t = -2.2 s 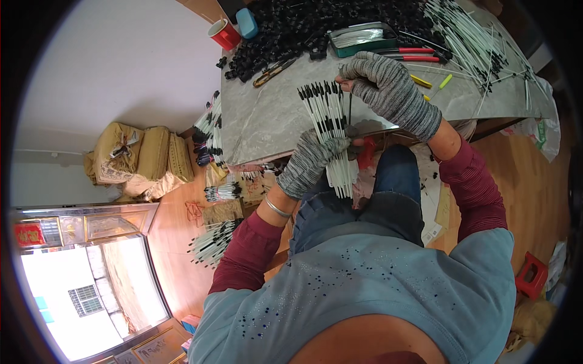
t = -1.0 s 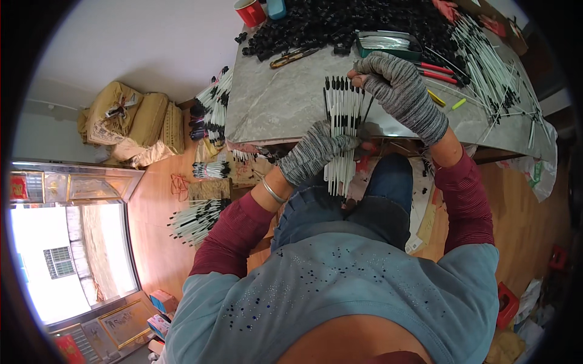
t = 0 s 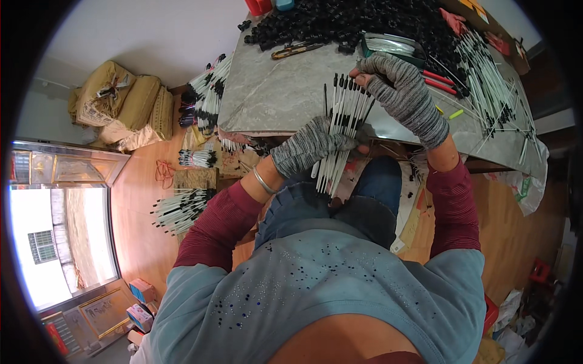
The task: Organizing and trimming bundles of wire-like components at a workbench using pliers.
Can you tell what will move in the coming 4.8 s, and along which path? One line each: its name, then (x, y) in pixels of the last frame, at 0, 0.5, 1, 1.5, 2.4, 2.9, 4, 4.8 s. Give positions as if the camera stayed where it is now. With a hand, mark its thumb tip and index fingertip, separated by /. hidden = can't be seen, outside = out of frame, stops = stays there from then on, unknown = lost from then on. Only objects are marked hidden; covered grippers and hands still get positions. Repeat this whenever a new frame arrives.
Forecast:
left hand: (365, 150)/(374, 139) (362, 151)/(372, 139) (364, 149)/(373, 141) (362, 155)/(370, 143) (357, 157)/(362, 150) stops

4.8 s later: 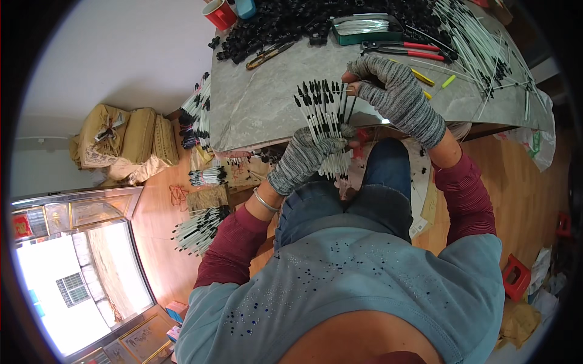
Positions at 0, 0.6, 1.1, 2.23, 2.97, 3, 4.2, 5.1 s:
thin metal wire: (346, 84) (343, 84) (339, 85) (336, 90) (335, 92) (335, 92) (339, 96) (330, 98)
right hand: (359, 95)/(355, 84) (355, 93)/(353, 80) (355, 93)/(350, 79) (357, 94)/(357, 82) (354, 88)/(349, 79) (355, 88)/(349, 79) (344, 94)/(334, 80) (337, 101)/(328, 82)

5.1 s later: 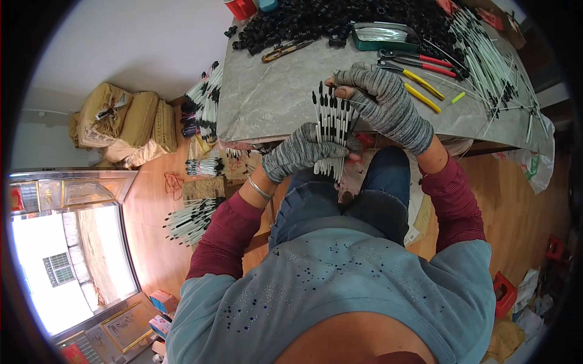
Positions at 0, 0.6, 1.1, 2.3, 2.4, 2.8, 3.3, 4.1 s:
bundle of white umbrella ribs with black tips: (332, 130) (332, 129) (333, 129) (336, 132) (335, 128) (335, 124) (321, 136) (347, 127)
thin metal wire: (344, 99) (340, 98) (339, 99) (350, 103) (348, 99) (338, 85) hidden hidden
left hand: (348, 158)/(356, 147) (348, 157)/(354, 149) (348, 161)/(356, 149) (348, 161)/(356, 152) (350, 156)/(359, 147) (355, 149)/(365, 146) (344, 162)/(341, 153) (364, 167)/(365, 148)
right hand: (352, 103)/(345, 84) (347, 99)/(340, 82) (348, 101)/(338, 81) (339, 96)/(335, 74) (349, 85)/(341, 66) (340, 104)/(332, 80) (316, 108)/(303, 79) (368, 42)/(367, 37)

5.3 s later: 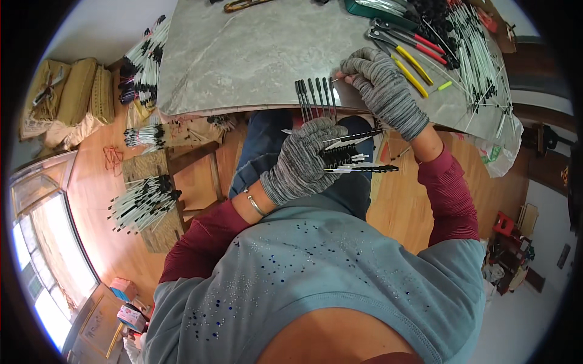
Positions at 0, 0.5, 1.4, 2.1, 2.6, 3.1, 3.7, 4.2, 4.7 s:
bundle of white umbrella ribs with black tips: (339, 152) (342, 165) (338, 166) (334, 167) (336, 169) (339, 167) stops
thin metal wire: (335, 79) (341, 85) (336, 86) (323, 86) (327, 88) (338, 85) (331, 85) (326, 86) (319, 83)
left hand: (345, 173)/(355, 152) (349, 182)/(358, 162) (347, 184)/(356, 162) (333, 169)/(347, 159) (337, 175)/(349, 164) (340, 172)/(351, 160) (343, 175)/(352, 160) (340, 172)/(350, 161) (340, 170)/(351, 161)
right hand: (358, 83)/(354, 76) (362, 93)/(358, 85) (353, 94)/(350, 83) (346, 90)/(340, 83) (349, 92)/(338, 87) (352, 90)/(345, 84) (344, 92)/(339, 86) (342, 90)/(333, 81) (331, 89)/(326, 80)

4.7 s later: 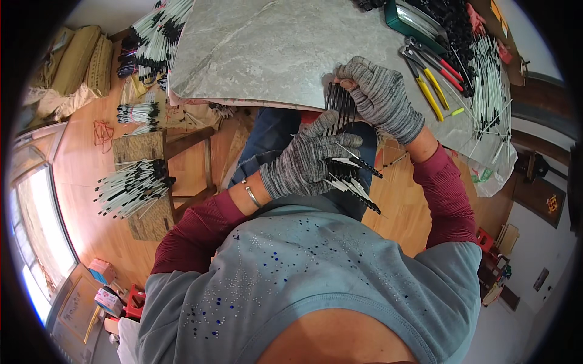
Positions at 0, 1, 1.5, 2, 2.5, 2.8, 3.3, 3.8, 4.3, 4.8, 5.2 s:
bundle of white umbrella ribs with black tips: (342, 166) (346, 146) (333, 199) (326, 158) (324, 153) (316, 151) (320, 156) (324, 157) (325, 155) (320, 155) (320, 153)
thin metal wire: (342, 83) hidden hidden (341, 114) (346, 104) (334, 100) (340, 108) (348, 116) (357, 109) (355, 104) (354, 103)
left hand: (346, 172)/(358, 165) (353, 164)/(365, 148) (343, 224)/(354, 208) (337, 185)/(341, 175) (310, 185)/(329, 175) (315, 68)/(336, 83) (345, 29)/(340, 36) outside (324, 97)/(336, 88) (325, 101)/(334, 88) (324, 96)/(332, 82)
right hand: (353, 91)/(349, 81) (346, 96)/(347, 72) (321, 145)/(326, 134) (351, 156)/(346, 144) (326, 146)/(344, 126) (319, 144)/(328, 126) (324, 149)/(335, 127) (325, 154)/(332, 136) (329, 143)/(334, 131) (326, 139)/(332, 125) (326, 138)/(331, 124)

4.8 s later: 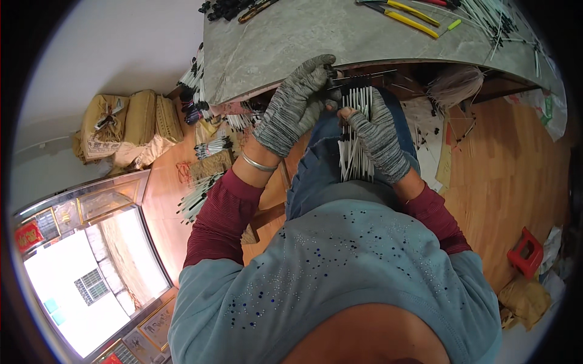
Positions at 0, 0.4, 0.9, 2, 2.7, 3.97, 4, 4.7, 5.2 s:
thin metal wire: (364, 75) (363, 74) (362, 73) (355, 75) (356, 72) (350, 71) (351, 71) (352, 74) (346, 70)
left hand: (326, 79)/(335, 68) (324, 76)/(332, 64) (324, 74)/(334, 64) (343, 97)/(338, 74) (344, 96)/(338, 71) (346, 97)/(342, 74) (345, 98)/(342, 74) (339, 98)/(332, 78) (328, 95)/(324, 80)
right hand: (352, 115)/(357, 102) (352, 114)/(355, 101) (351, 114)/(355, 100) (350, 113)/(364, 91) (348, 118)/(364, 90) (354, 107)/(363, 94) (354, 107)/(363, 93) (351, 110)/(364, 89) (350, 107)/(354, 91)

